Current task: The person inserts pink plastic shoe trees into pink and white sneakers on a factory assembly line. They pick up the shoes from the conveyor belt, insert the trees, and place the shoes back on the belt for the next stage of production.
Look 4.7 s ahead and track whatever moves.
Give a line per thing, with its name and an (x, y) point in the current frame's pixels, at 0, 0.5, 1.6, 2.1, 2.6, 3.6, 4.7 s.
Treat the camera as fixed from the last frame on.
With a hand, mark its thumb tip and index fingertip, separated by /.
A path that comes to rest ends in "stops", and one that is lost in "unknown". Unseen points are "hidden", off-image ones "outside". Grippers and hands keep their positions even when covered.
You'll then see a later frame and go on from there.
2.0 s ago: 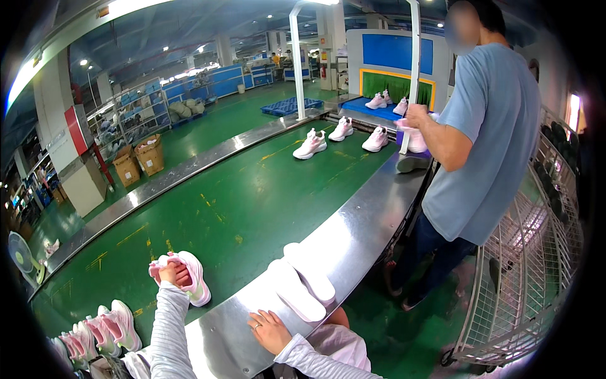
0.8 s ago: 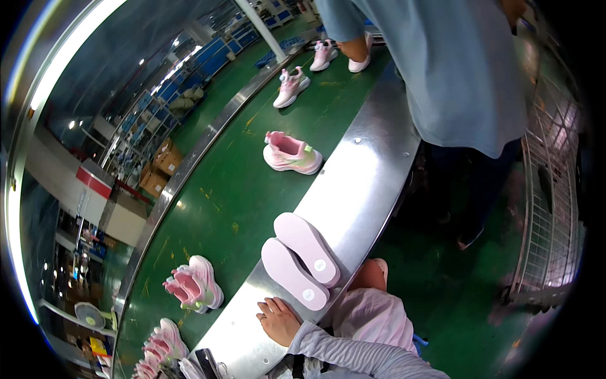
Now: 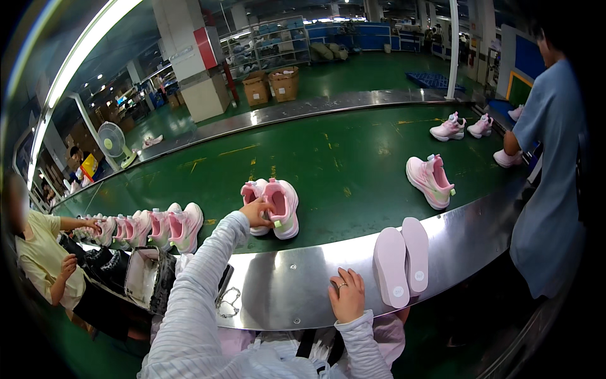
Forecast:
left hand: (272, 228)/(273, 213) (276, 223)/(279, 212) (365, 260)/(367, 246) (369, 259)/(371, 246) (373, 257)/(375, 244) (381, 255)/(383, 242) (389, 251)/(391, 239)
right hand: (332, 289)/(334, 279) (332, 285)/(336, 277) (344, 283)/(346, 275) (348, 283)/(351, 274) (353, 281)/(356, 273) (364, 279)/(366, 272) unknown

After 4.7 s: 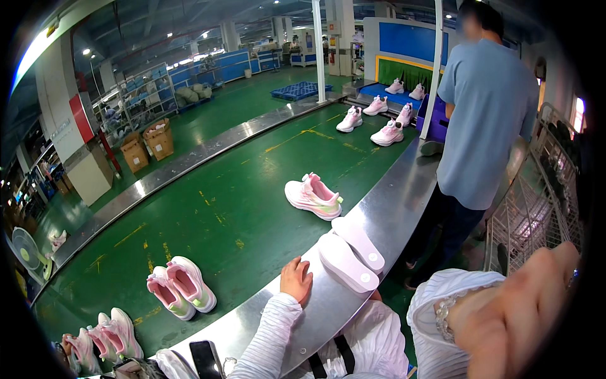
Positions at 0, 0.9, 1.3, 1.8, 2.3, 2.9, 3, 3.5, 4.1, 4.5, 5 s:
pink and white sneaker: (313, 197) (313, 197) (313, 197) (313, 197) (313, 197) (313, 197) (313, 197) (302, 190) (291, 213) (285, 226) (296, 224)
pink and white sneaker: hidden hidden hidden hidden hidden (332, 169) (332, 169) (323, 173) (309, 195) (311, 207) (314, 208)
left hand: (310, 275)/(306, 264) (317, 271)/(312, 260) (317, 269)/(313, 258) (320, 266)/(315, 255) (320, 264)/(316, 254) (326, 260)/(322, 249) (329, 258)/(325, 248) (331, 254)/(327, 247) (285, 205)/(286, 199) (271, 208)/(269, 200) (297, 200)/(294, 189)

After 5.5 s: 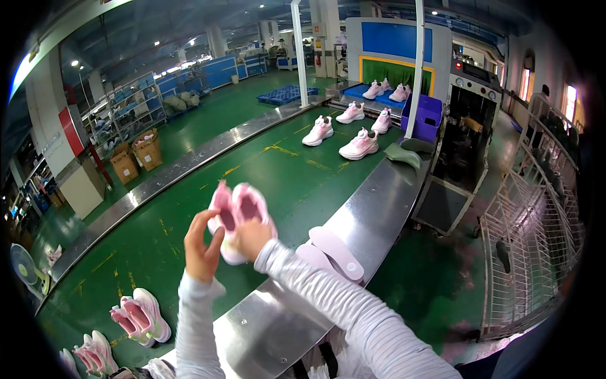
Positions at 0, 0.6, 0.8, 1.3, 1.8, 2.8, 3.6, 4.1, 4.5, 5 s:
pink and white sneaker: (225, 220) (354, 195) (355, 196) (352, 198) (352, 198) (352, 198) (347, 190) (240, 195) (244, 211) (267, 204)
pink and white sneaker: (254, 214) (378, 199) (382, 201) (379, 207) (379, 207) (379, 207) (370, 200) (265, 193) (266, 204) (287, 196)
left hand: (223, 231)/(221, 217) (248, 282)/(251, 281) (250, 283)/(253, 283) (253, 280)/(254, 279) (248, 281)/(249, 280) (307, 259)/(305, 239) (356, 220)/(350, 202) (266, 211)/(250, 190) (271, 216)/(257, 210) (302, 204)/(297, 201)
right hand: (237, 238)/(246, 235) (342, 208)/(354, 204) (342, 212)/(353, 206) (423, 328)/(424, 330) unknown

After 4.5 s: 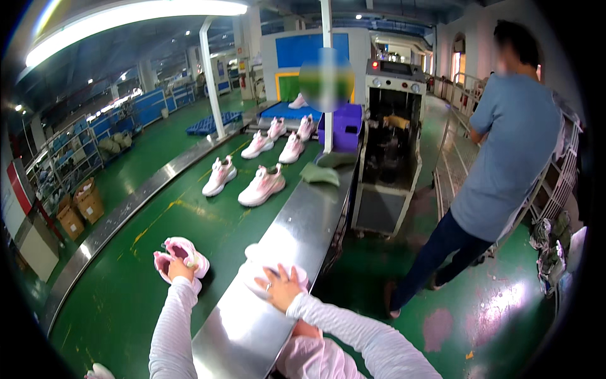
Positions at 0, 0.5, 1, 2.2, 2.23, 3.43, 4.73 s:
pink and white sneaker: (170, 267) (190, 252) hidden hidden hidden hidden hidden
pink and white sneaker: (188, 258) (207, 241) hidden hidden hidden hidden hidden
left hand: (197, 268)/(182, 264) (224, 251)/(219, 248) (447, 251)/(447, 242) unknown
right hand: (269, 297)/(257, 280) (319, 343)/(313, 335) (431, 378)/outside unknown

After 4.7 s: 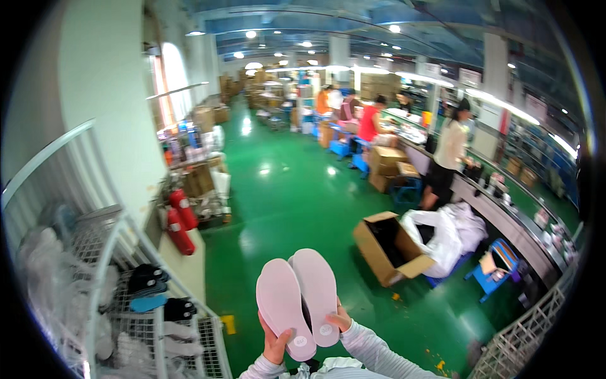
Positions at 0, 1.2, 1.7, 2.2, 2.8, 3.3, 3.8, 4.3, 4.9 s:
stack of pale pink insoles: (283, 308) (529, 221) (538, 217) (542, 214) (541, 214) (539, 218) hidden hidden (539, 221)
stack of pale pink insoles: (316, 295) (512, 310) (539, 268) (536, 241) stops
left hand: (287, 331)/(265, 309) (507, 240)/(507, 250) (520, 231)/(519, 237) (530, 228)/(529, 232) stops
right hand: (324, 317)/(325, 289) (510, 311)/(513, 316) (538, 274)/(540, 276) (534, 244)/(537, 247) (536, 245)/(535, 245) (538, 251)/(536, 249) (531, 253)/(530, 255) (534, 252)/(533, 255) (540, 247)/(537, 244)

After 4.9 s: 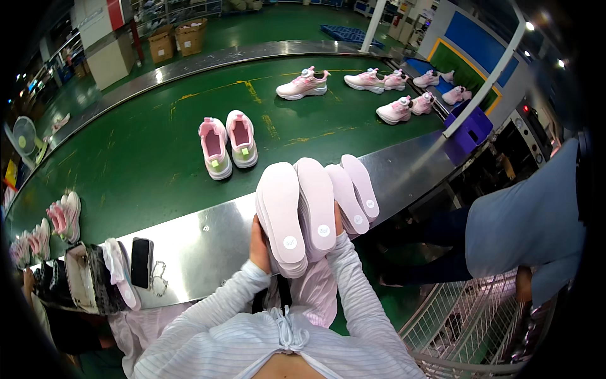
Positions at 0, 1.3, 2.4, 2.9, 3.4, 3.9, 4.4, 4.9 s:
pink and white sneaker: (215, 148) (215, 148) (210, 155) (217, 168) (206, 169) (208, 157) (214, 170) (199, 177)
pink and white sneaker: (241, 138) (241, 138) (245, 153) (237, 153) stops
stack of pale pink insoles: (281, 218) (292, 210) (315, 199) stops
stack of pale pink insoles: (316, 206) (324, 191) (340, 176) stops
pale pink insole: hidden hidden (307, 189) (242, 166) (212, 158) hidden hidden hidden
left hand: (256, 221)/(266, 210) (259, 207)/(260, 195) (257, 176)/(252, 170) (217, 143)/(214, 152) (209, 152)/(209, 156) (204, 159)/(208, 158) (218, 167)/(217, 166) (206, 179)/(202, 177)
right hand: (335, 204)/(312, 198) (354, 209)/(355, 198) (309, 218)/(326, 183) (268, 185)/(270, 162) (216, 175)/(219, 171) (201, 171)/(205, 167) (280, 201)/(276, 198) (332, 201)/(330, 194)

